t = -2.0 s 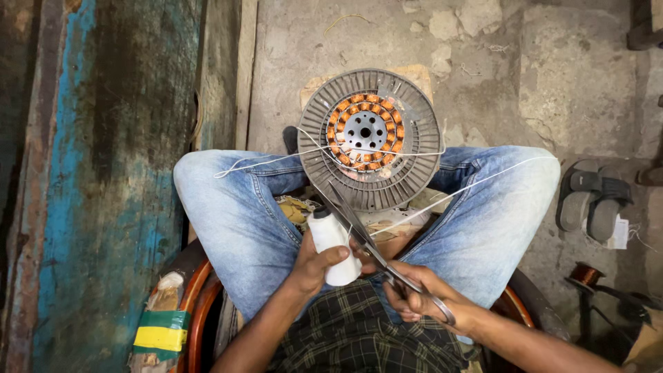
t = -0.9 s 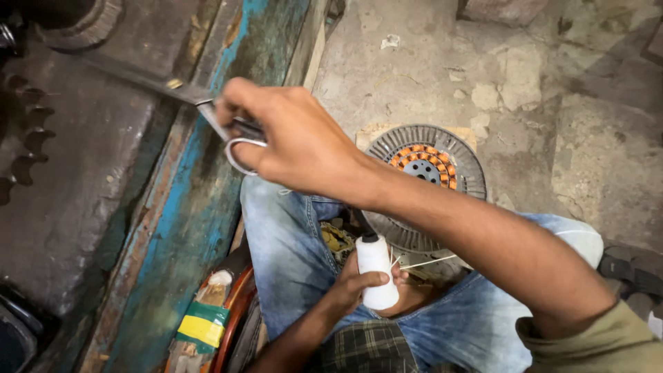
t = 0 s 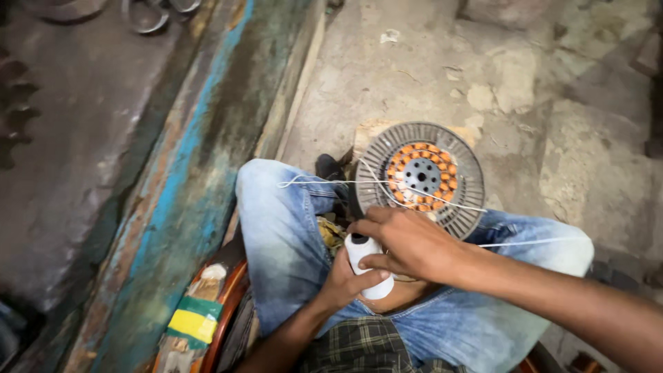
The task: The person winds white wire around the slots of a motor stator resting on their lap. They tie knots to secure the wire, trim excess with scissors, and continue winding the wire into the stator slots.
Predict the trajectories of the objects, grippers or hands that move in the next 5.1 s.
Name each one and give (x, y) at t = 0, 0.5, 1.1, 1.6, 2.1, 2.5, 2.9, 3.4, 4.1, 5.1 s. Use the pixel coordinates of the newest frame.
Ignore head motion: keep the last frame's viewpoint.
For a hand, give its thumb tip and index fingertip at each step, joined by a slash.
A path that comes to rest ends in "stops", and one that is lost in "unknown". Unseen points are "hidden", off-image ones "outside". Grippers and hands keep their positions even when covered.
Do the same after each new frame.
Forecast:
white thread spool: (369, 265) (230, 149) hidden hidden hidden hidden hidden hidden hidden hidden
cut length of white thread: (508, 243) (431, 243) (463, 252) (493, 260) (515, 257) (519, 260) (520, 258) (524, 258) (536, 252) (496, 229)
left hand: (381, 273)/(374, 237) (386, 265)/(394, 243) (382, 257)/(380, 242) (386, 259)/(386, 245) (422, 281)/(418, 254) (426, 280)/(423, 251) (429, 273)/(423, 244) (441, 273)/(437, 240) (458, 202)/(458, 197) (432, 280)/(428, 275)
right hand: (361, 268)/(349, 231) (266, 196)/(244, 107) (131, 185)/(120, 152) (412, 288)/(406, 265) (431, 276)/(428, 261) (443, 266)/(437, 257) (449, 259)/(442, 244) (450, 264)/(443, 258) (477, 230)/(466, 228) (491, 242)/(483, 236)

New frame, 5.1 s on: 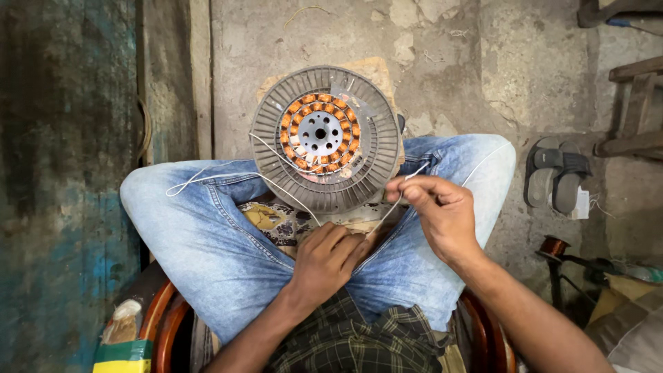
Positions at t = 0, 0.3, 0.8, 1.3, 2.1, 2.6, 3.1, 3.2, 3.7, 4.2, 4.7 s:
cut length of white thread: (412, 176) (405, 180) (427, 202) (438, 198) (434, 199) (431, 201) (448, 195) (449, 197) (434, 203) (433, 210) (432, 204)
white stator lacing thread: (257, 175) (258, 180) (253, 182) (256, 182) (259, 182) (271, 184) (271, 189) (277, 192) (274, 194) stops
left hand: (362, 246)/(357, 242) (367, 253)/(363, 245) (363, 227)/(379, 223) (364, 241)/(372, 215) (354, 222)/(352, 214) (365, 236)/(368, 215) (344, 218)/(348, 217) (339, 218)/(349, 219) (360, 229)/(353, 222) (351, 236)/(351, 238) (349, 256)/(348, 259)
right hand: (409, 191)/(401, 187) (402, 203)/(395, 200) (380, 242)/(374, 238) (382, 229)/(394, 211) (377, 224)/(376, 216) (376, 231)/(376, 223) (382, 218)/(381, 207) (376, 217)/(375, 208) (366, 234)/(368, 221) (364, 244)/(362, 242) (368, 253)/(365, 245)

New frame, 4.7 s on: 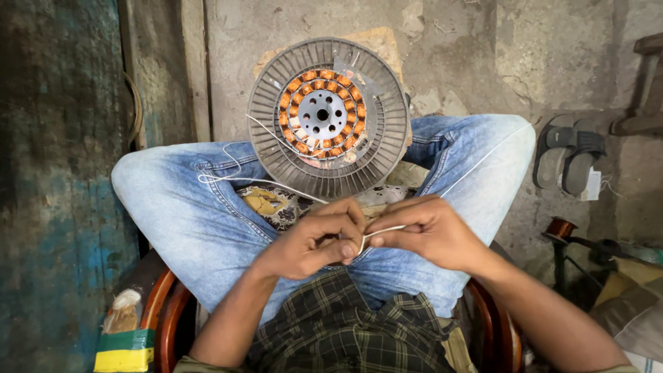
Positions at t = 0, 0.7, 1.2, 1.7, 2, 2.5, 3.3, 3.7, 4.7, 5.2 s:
white stator lacing thread: (282, 185) (253, 156) stops
left hand: (357, 247)/(355, 249) (349, 208)/(350, 201) (359, 224)/(358, 222) (355, 225)/(367, 198) (361, 233)/(366, 204) (362, 231)/(369, 207) (327, 192)/(336, 197) (311, 196)/(318, 202) (364, 237)/(370, 212) (315, 189)/(312, 178)
right hand: (377, 243)/(373, 234) (365, 232)/(368, 234) (370, 229)/(368, 216) (374, 238)/(373, 232) (377, 229)/(373, 215) (375, 221)/(387, 216) (380, 226)/(381, 214) (383, 226)/(384, 214) (379, 231)/(378, 221) (385, 225)/(384, 214)

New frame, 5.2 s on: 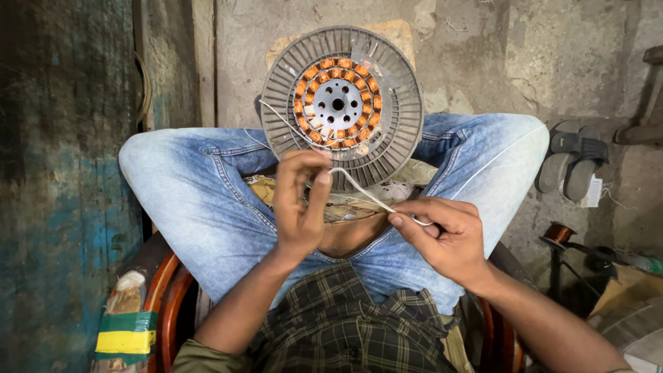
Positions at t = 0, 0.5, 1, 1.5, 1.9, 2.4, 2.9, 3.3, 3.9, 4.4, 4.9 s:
cut length of white thread: (456, 192) (457, 186) (468, 188) (462, 184) (460, 190) (468, 184) (464, 182) (466, 192) (463, 189) (462, 186) (448, 194)
left hand: (328, 179)/(325, 168) (369, 218)/(366, 206) (352, 202)/(361, 190) (356, 209)/(359, 196) (376, 224)/(377, 195) (363, 205)/(362, 195) (348, 202)/(359, 201) (370, 214)/(365, 206) (383, 232)/(381, 212) (380, 222)/(381, 209) (362, 216)/(370, 194)
right hand: (396, 220)/(395, 208) (404, 218)/(404, 211) (402, 210)/(399, 195) (406, 208)/(404, 195) (398, 217)/(396, 204) (404, 209)/(406, 202) (400, 205)/(402, 195) (392, 213)/(399, 207) (392, 219)/(391, 207) (387, 218)/(386, 206) (383, 224)/(383, 217)

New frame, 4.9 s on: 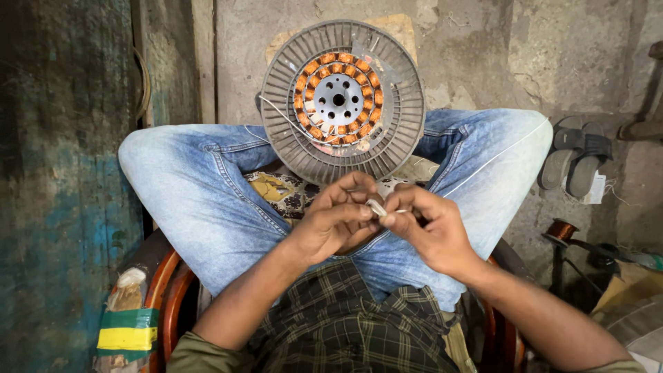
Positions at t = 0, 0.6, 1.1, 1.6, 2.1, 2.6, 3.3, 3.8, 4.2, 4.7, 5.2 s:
cut length of white thread: (452, 191) (455, 186) (457, 194) (468, 195) (458, 192) (452, 195) (456, 187) stops
left hand: (365, 213)/(372, 191) (374, 220)/(379, 185) (383, 229)/(380, 217) (383, 227)/(386, 216) (375, 227)/(375, 215) (379, 218)/(368, 203) (374, 217)/(365, 204) (367, 221)/(363, 206) (365, 230)/(371, 205) (358, 219)/(361, 215) (356, 225)/(365, 235)
right hand: (385, 221)/(386, 213) (390, 226)/(389, 209) (389, 219)/(401, 215) (392, 223)/(403, 218) (383, 222)/(390, 215) (382, 216)/(378, 213) (385, 211)/(379, 207) (383, 220)/(380, 217) (384, 227)/(383, 222) (383, 224)/(381, 221) (394, 223)/(393, 218)

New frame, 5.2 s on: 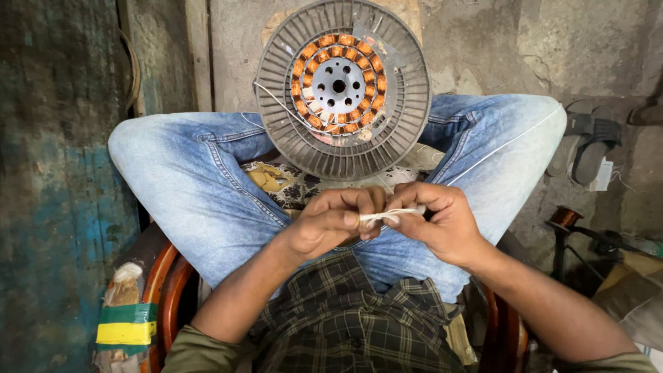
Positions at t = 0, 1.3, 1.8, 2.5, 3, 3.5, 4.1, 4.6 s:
cut length of white thread: (456, 179) (444, 193) (441, 195) (439, 203) (462, 169) (441, 170) (419, 175) (423, 161)
left hand: (354, 220)/(364, 231) (302, 155)/(299, 166) (307, 164)/(300, 179) (323, 172)/(317, 184) (325, 174)/(338, 180) (313, 153)/(327, 152) (363, 204)/(373, 195) (356, 194)/(364, 195)
right hand: (394, 218)/(393, 213) (371, 234)/(369, 234) (389, 220)/(386, 238) (399, 230)/(395, 250) (383, 211)/(398, 173) (384, 210)/(376, 201) (374, 218)/(376, 206) (367, 215)/(374, 200)

